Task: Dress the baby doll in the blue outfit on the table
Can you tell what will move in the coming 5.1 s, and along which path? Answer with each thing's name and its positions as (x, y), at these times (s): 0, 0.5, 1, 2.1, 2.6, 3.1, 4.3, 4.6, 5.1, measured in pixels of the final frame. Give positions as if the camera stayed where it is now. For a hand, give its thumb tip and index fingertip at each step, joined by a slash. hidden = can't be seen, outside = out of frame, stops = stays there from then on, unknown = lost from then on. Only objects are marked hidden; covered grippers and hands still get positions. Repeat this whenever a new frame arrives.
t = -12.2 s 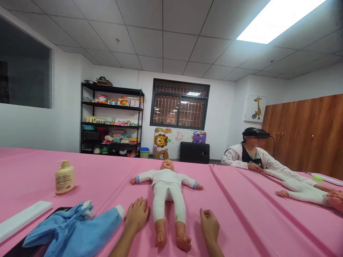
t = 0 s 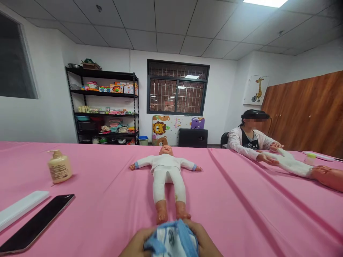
blue baby overalls: hidden (165, 223) (165, 213) (172, 205) (164, 202) (168, 197) (165, 191) (164, 191) (167, 194)

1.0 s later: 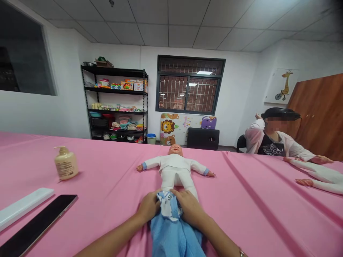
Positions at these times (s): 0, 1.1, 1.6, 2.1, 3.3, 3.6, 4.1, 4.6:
blue baby overalls: (173, 228) (183, 222) (172, 217) (176, 208) (173, 200) (172, 200) (177, 209) (179, 214)
left hand: (163, 200)/(166, 202) (172, 221)/(176, 212) unknown

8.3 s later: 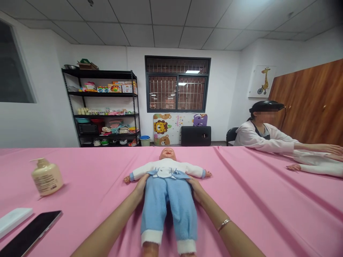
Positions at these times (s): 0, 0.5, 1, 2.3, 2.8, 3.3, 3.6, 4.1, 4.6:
baby doll: (168, 179) (170, 187) (170, 184) (167, 188) (167, 185) (169, 182) stops
blue baby overalls: (168, 202) (173, 207) (173, 202) (167, 213) (169, 203) (173, 202) stops
left hand: (151, 173)/(155, 175) (156, 184)/(156, 188) (154, 173)/(154, 176) (156, 181)/(156, 170) (152, 175)/(151, 172) (129, 173)/(127, 172) (127, 177)/(127, 169) (184, 181)/(187, 182) (181, 175)/(182, 173)

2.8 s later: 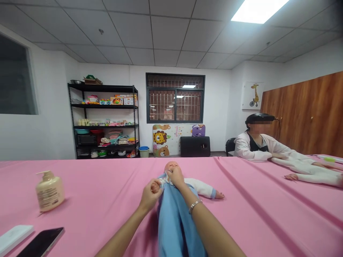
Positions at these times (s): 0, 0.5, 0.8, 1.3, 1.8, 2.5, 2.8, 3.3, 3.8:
blue baby overalls: (176, 216) (179, 216) (180, 219) (182, 219) (181, 217) (181, 220) (182, 221) (181, 222) (172, 214)
left hand: (159, 186)/(158, 183) (134, 185)/(132, 184) (132, 189)/(132, 181) (190, 192)/(193, 194) (186, 186)/(187, 184) (189, 187)/(188, 180) (190, 185)/(190, 175) (191, 193)/(192, 184) (201, 204)/(200, 192)
right hand: (168, 171)/(169, 174) (180, 165)/(183, 166) (194, 187)/(195, 190) (193, 189)/(191, 194) (196, 186)/(196, 192) (203, 179)/(204, 173) (195, 188)/(187, 179) (195, 182)/(194, 183) (181, 175)/(181, 176)

